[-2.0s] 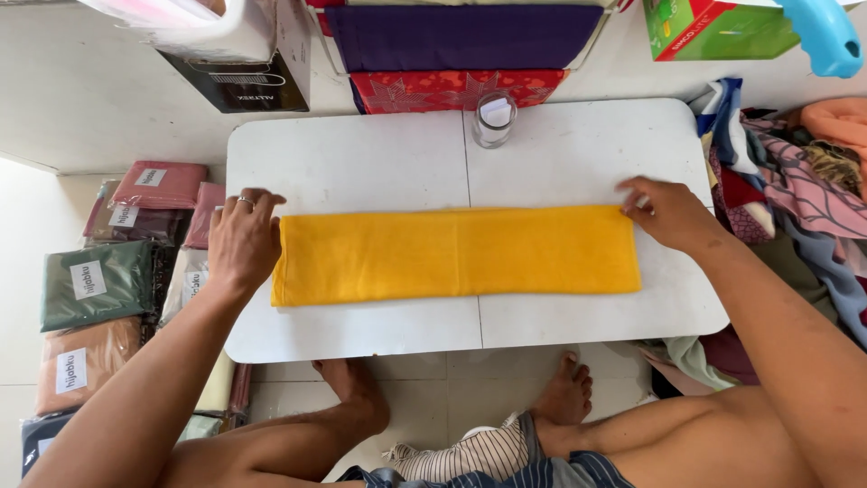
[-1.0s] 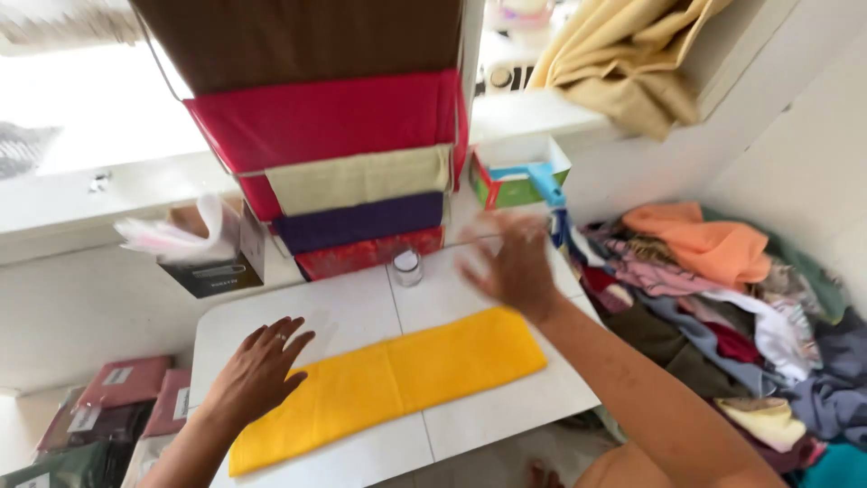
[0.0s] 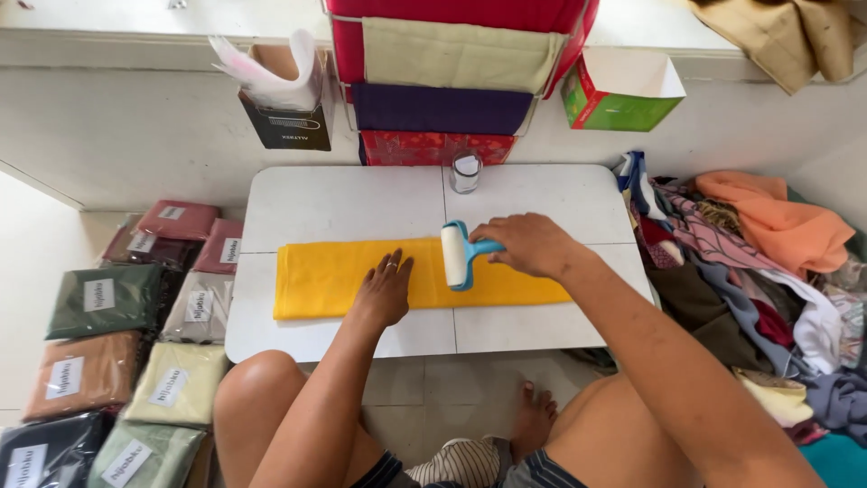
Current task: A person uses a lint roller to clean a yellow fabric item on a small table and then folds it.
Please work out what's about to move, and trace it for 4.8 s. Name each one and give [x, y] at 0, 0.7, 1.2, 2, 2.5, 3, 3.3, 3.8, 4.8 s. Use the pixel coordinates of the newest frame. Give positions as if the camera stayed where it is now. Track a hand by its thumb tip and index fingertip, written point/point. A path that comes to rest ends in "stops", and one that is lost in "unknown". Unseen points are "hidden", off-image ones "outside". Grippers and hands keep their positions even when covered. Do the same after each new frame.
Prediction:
blue-handled lint roller: [465, 253] [467, 244] [517, 245] [519, 246] [564, 252] [454, 268] [524, 271] [523, 249] [293, 266]
left hand: [398, 293]/[407, 262] [399, 298]/[406, 262] [397, 299]/[404, 263] [396, 301]/[405, 263] [396, 300]/[405, 262] [397, 300]/[405, 262] [398, 302]/[405, 264] [385, 296]/[391, 262] [275, 263]/[262, 241]
right hand: [491, 257]/[477, 240] [499, 259]/[486, 249] [547, 258]/[535, 245] [550, 262]/[537, 244] [600, 264]/[586, 246] [475, 285]/[460, 273] [559, 286]/[542, 267] [559, 262]/[547, 249] [359, 268]/[347, 260]

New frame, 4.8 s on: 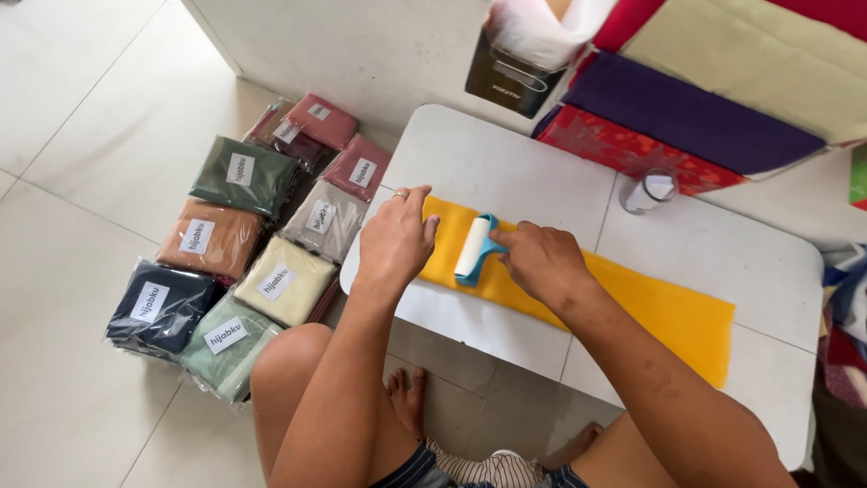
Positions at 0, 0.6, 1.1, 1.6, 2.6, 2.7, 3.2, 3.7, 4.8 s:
blue-handled lint roller: [481, 248] [440, 218] [431, 267] [451, 271] [715, 361] [751, 378] [626, 293] [717, 333] [447, 221]
left hand: [433, 220]/[425, 190] [432, 201]/[417, 171] [437, 201]/[422, 171] [440, 240]/[451, 209] [440, 266]/[444, 240] [441, 268]/[447, 240] [493, 291]/[501, 254] [496, 290]/[503, 255] [575, 223]/[596, 208]
right hand: [507, 256]/[494, 240] [454, 243]/[446, 219] [458, 278]/[447, 256] [482, 291]/[468, 266] [759, 389]/[742, 359] [796, 404]/[781, 374] [662, 312]/[647, 286] [761, 355]/[746, 329] [473, 229]/[462, 210]

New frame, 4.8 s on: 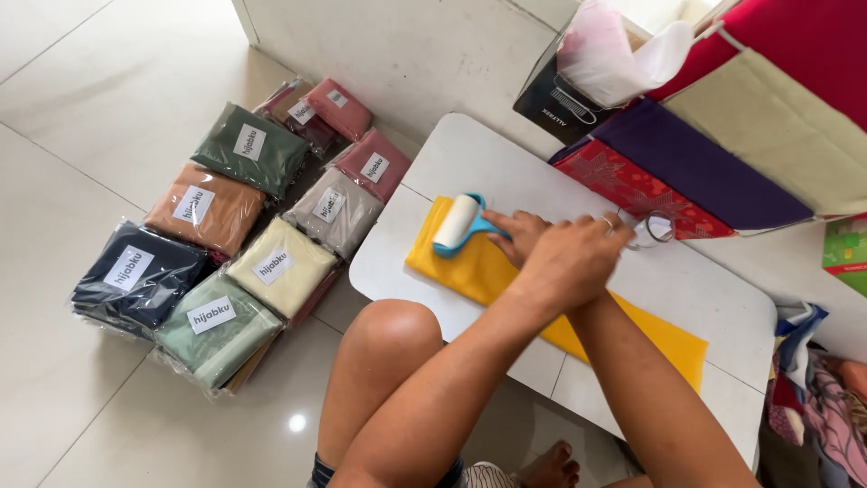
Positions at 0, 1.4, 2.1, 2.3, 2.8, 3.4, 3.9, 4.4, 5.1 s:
blue-handled lint roller: [466, 225] [656, 380] [676, 339] [665, 384] [583, 296] [666, 353] [496, 284] [573, 275] [469, 209]
left hand: [602, 245]/[624, 234] [442, 252]/[446, 231] [449, 265]/[450, 247] [445, 258]/[448, 241] [461, 255]/[455, 233] [461, 260]/[448, 234] [511, 218]/[506, 192] [465, 214]/[465, 192] [468, 209]/[472, 181]
right hand: [491, 236]/[482, 216] [714, 399]/[711, 391] [733, 364]/[734, 374] [735, 392]/[734, 409] [635, 321]/[624, 297] [726, 388]/[711, 357] [527, 297]/[520, 277] [606, 289]/[597, 270] [491, 230]/[487, 209]

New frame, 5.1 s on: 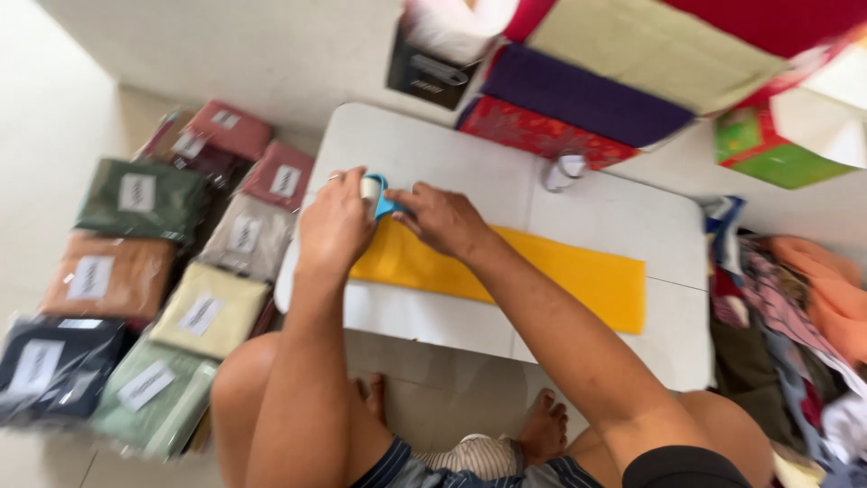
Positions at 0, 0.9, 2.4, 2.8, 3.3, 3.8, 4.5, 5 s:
yellow folded fabric: [499, 266] [499, 266] [524, 277] [527, 275] [539, 263] [527, 281] [532, 282] [537, 281]
blue-handled lint roller: [378, 198] [828, 178] [846, 167] stops
left hand: [362, 204]/[359, 174] [417, 260]/[406, 229] [387, 224]/[403, 199] [386, 225]/[398, 206] [367, 251]/[391, 242] [378, 285]/[384, 264] [376, 299]/[361, 287] [560, 253]/[537, 221]
right hand: [395, 218]/[387, 197] [825, 175]/outside [626, 292]/[623, 265] [637, 295]/[632, 273] [661, 306]/[652, 300] [608, 323]/[610, 308] [620, 280]/[640, 279] [629, 282]/[647, 274]

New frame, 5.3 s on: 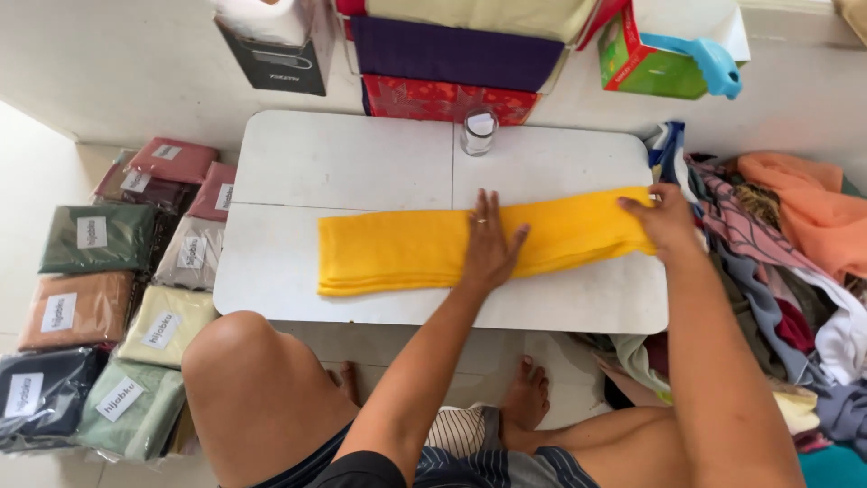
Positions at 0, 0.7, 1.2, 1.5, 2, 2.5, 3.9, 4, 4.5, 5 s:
yellow folded fabric: [482, 247] [434, 248] [428, 247] [420, 258] stops
blue-handled lint roller: [702, 56] [702, 56] [702, 56] [702, 56] [702, 56] [671, 63] [475, 226] [470, 225] [381, 232] [335, 232]
left hand: [526, 226]/[492, 193] [401, 230]/[380, 219] [357, 245]/[326, 229] [413, 256]/[413, 221] [396, 257]/[391, 206] [355, 269]/[366, 248] [348, 280]/[356, 234] [347, 279]/[353, 235] [329, 237]/[324, 213] [327, 232]/[326, 209]
right hand: [624, 197]/[648, 188] [452, 199]/[469, 187] [464, 207]/[479, 184] [438, 250]/[448, 216] [444, 218]/[453, 170] [697, 71]/[714, 43] [506, 228]/[485, 216] [500, 224]/[480, 216] [404, 228]/[393, 223] [366, 232]/[353, 223]

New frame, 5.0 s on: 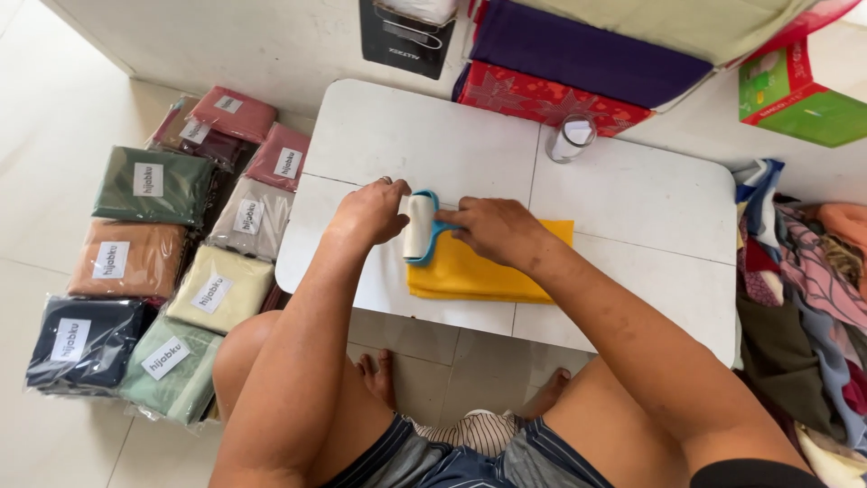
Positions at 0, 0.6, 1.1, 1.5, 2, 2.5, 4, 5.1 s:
blue-handled lint roller: [427, 226] [471, 240] [558, 242] [549, 249] [558, 277] [580, 276] [498, 241] [676, 199]
left hand: [402, 220]/[402, 195] [426, 256]/[428, 227] [426, 288]/[431, 236] [427, 290]/[434, 237] [427, 291]/[433, 237] [423, 293]/[433, 237] [409, 226]/[411, 202] [427, 250]/[425, 238]
right hand: [459, 231]/[443, 219] [501, 245]/[484, 231] [592, 251]/[572, 232] [580, 262]/[564, 242] [591, 289]/[571, 270] [613, 285]/[590, 267] [525, 241]/[507, 230] [721, 233]/[717, 191]

